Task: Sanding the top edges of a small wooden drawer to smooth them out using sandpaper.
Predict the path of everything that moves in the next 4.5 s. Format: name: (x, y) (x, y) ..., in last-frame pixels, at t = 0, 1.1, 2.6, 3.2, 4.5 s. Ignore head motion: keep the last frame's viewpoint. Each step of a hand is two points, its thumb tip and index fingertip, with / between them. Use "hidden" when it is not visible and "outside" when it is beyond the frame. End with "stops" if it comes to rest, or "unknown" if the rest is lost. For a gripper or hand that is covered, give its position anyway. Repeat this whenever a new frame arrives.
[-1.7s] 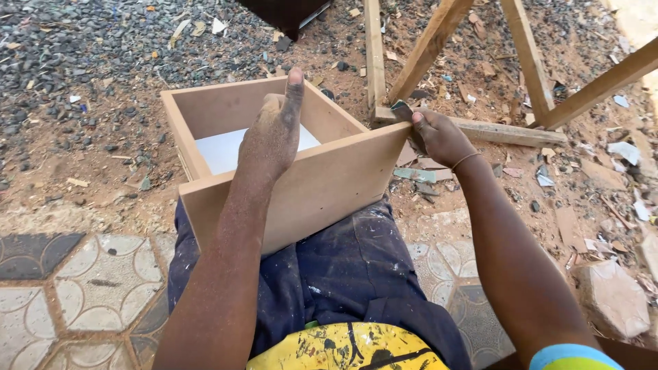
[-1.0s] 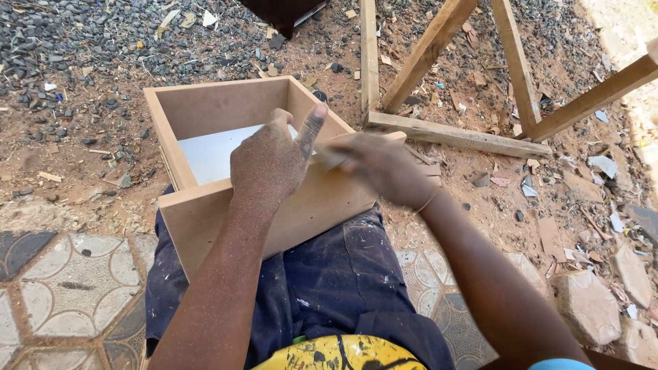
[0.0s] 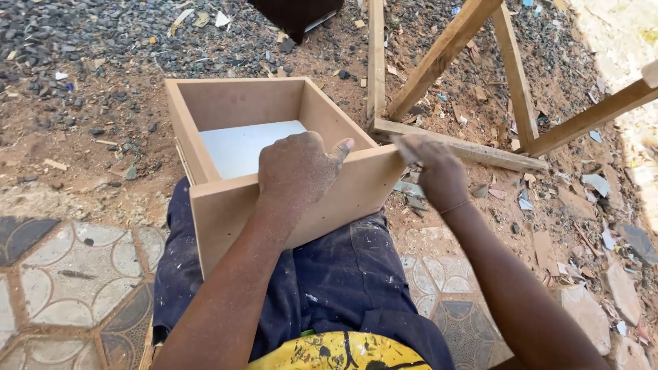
folded teal-backed sandpaper: (407, 151) (341, 152) (381, 174) (383, 191) (453, 156)
left hand: (346, 136)/(317, 169) (339, 164)/(317, 145) (334, 158)/(335, 154) (333, 158)/(333, 150) (332, 163)/(324, 177)
right hand: (430, 160)/(411, 145) (373, 162)/(336, 147) (393, 182)/(376, 167) (398, 199)/(385, 187) (461, 124)/(439, 133)

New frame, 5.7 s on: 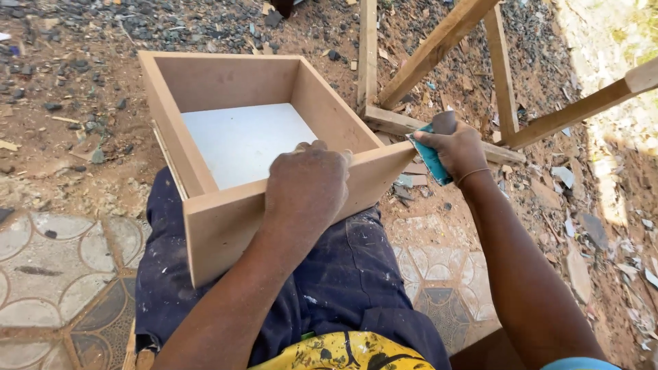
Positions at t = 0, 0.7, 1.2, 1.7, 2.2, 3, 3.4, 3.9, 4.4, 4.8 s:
folded teal-backed sandpaper: (434, 149) (453, 144) (431, 146) (418, 152) (449, 150) (445, 121) (377, 133) (387, 119) (358, 135) (356, 132)
left hand: (330, 176)/(325, 180) (335, 167)/(322, 174) (344, 162)/(327, 171) (348, 167)/(334, 163) (349, 166)/(336, 157) (339, 171)/(322, 165) (340, 171)/(316, 128) (338, 176)/(316, 130) (339, 176)/(302, 123) (341, 179)/(311, 148)
right hand: (415, 137)/(433, 135) (439, 129)/(454, 135) (413, 134)/(436, 134) (401, 144)/(418, 140) (430, 131)/(454, 137) (426, 103)/(442, 111) (363, 133)/(364, 130) (377, 127)/(382, 121) (347, 153)/(352, 147) (337, 140)/(345, 128)

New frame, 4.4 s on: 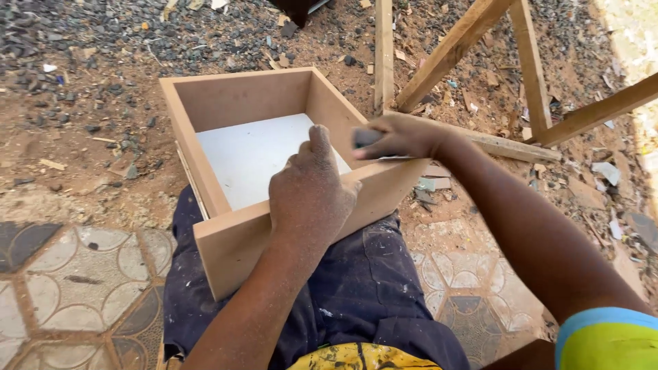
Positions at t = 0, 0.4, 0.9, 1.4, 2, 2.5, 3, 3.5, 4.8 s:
small wooden drawer with white bottom: (286, 168) (283, 165) (283, 166) (281, 164) (282, 165) (288, 170) (299, 172) (290, 172) (281, 175)
folded teal-backed sandpaper: (370, 142) (367, 139) (383, 133) (432, 157) (449, 147) (450, 151) (443, 167) (445, 132) (417, 148)
left hand: (351, 185)/(312, 134) (353, 187)/(322, 158) (351, 178)/(327, 166) (350, 178)/(326, 166) (351, 179)/(325, 164) (352, 179)/(328, 167) (358, 176)/(332, 167) (352, 180)/(335, 169) (332, 168)/(326, 145)
right hand: (359, 160)/(364, 153) (349, 148)/(357, 135) (370, 140)/(385, 123) (410, 155)/(432, 147) (430, 136)/(450, 130) (434, 140)/(454, 140) (451, 143)/(445, 151) (441, 129)/(450, 124) (430, 155)/(408, 135)

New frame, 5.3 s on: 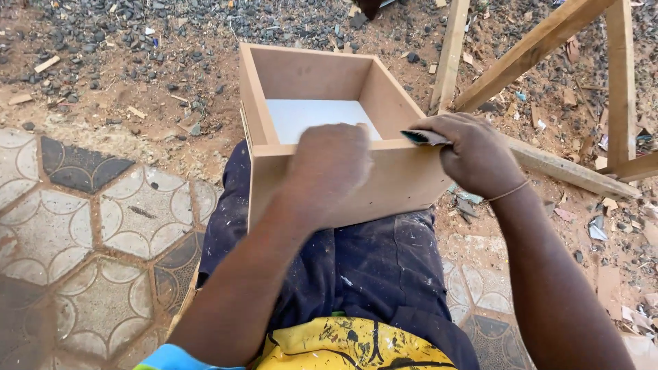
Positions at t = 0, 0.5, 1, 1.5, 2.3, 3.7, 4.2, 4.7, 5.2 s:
small wooden drawer with white bottom: (334, 139) (343, 139) (349, 140) (356, 138) (354, 141) (354, 144) (355, 143) (356, 142) (348, 145)
folded teal-backed sandpaper: (424, 137) (339, 145) (456, 141) (441, 143) (474, 117) (426, 165) (422, 139) (439, 131) (442, 126)
left hand: (359, 157)/(346, 152) (314, 131)/(303, 159) (328, 156)/(330, 148) (361, 174)/(362, 160) (371, 175)/(344, 148) (373, 158)/(365, 167) (369, 162)/(364, 167) (365, 160)/(362, 162) (342, 149)/(320, 175)
right hand: (441, 138)/(412, 127) (377, 161)/(329, 142) (472, 157)/(448, 122) (460, 157)/(426, 123) (455, 138)/(468, 90) (393, 159)/(422, 132) (407, 137)/(422, 114) (442, 139)/(437, 113) (432, 134)/(438, 122)

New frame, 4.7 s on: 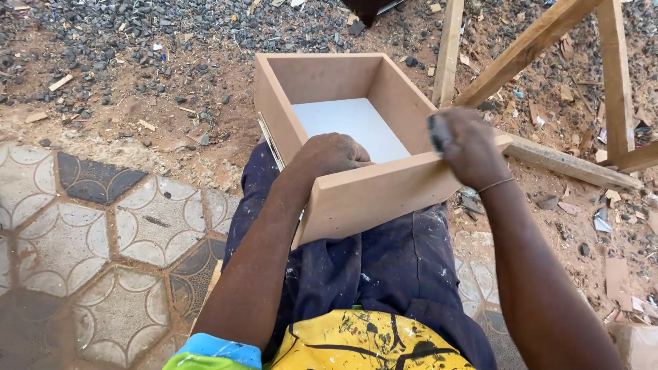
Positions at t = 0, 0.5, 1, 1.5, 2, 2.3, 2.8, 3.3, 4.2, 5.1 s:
folded teal-backed sandpaper: (440, 134) (443, 129) (353, 154) (284, 194) (421, 138) (293, 164) (426, 127) (425, 125) (473, 139) (300, 156)
left hand: (370, 163)/(366, 166) (348, 152)/(326, 179) (330, 152)/(328, 178) (323, 148)/(312, 133) (312, 154)/(324, 159) (317, 153)/(328, 161) (307, 159)/(329, 141) (412, 175)/(403, 176) (362, 186)/(345, 188) (360, 195)/(316, 178)
right hand: (444, 142)/(438, 117) (434, 137)/(439, 126) (370, 169)/(342, 120) (302, 192)/(283, 190) (428, 142)/(427, 134) (315, 179)/(284, 137) (423, 133)/(426, 130) (434, 137)/(424, 125) (473, 141)/(472, 135) (323, 153)/(293, 154)

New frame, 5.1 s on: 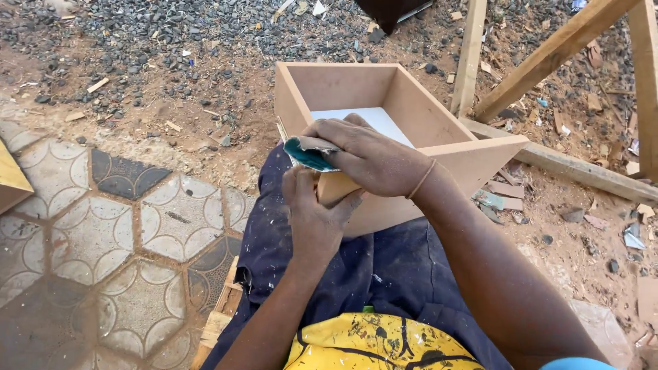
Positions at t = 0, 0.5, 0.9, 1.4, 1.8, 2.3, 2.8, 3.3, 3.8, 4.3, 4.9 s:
small wooden drawer with white bottom: (375, 147) (374, 151) (381, 144) (390, 143) (388, 144) (387, 139) (377, 133) (376, 137) stops
folded teal-backed sandpaper: (311, 153) (447, 135) (447, 140) (522, 150) (497, 178) (531, 154) (529, 150) (493, 138) (493, 135) (506, 125) (491, 148)
left hand: (370, 192)/(327, 177) (356, 195)/(326, 192) (406, 171)/(399, 175) (412, 167)/(383, 166) (417, 156)/(387, 155) (423, 159)/(394, 156) (421, 164)/(397, 157) (427, 162)/(401, 158) (423, 162)/(399, 154) (423, 160)/(396, 154) (427, 165)/(398, 158)
right hand: (333, 150)/(305, 151) (460, 138)/(445, 140) (464, 142)/(449, 141) (530, 134)/(509, 135) (493, 167)/(498, 168) (509, 136)/(529, 146) (508, 142)/(527, 151) (511, 145)/(511, 123) (506, 148)/(505, 131) (520, 133)/(530, 108) (489, 176)/(501, 171)

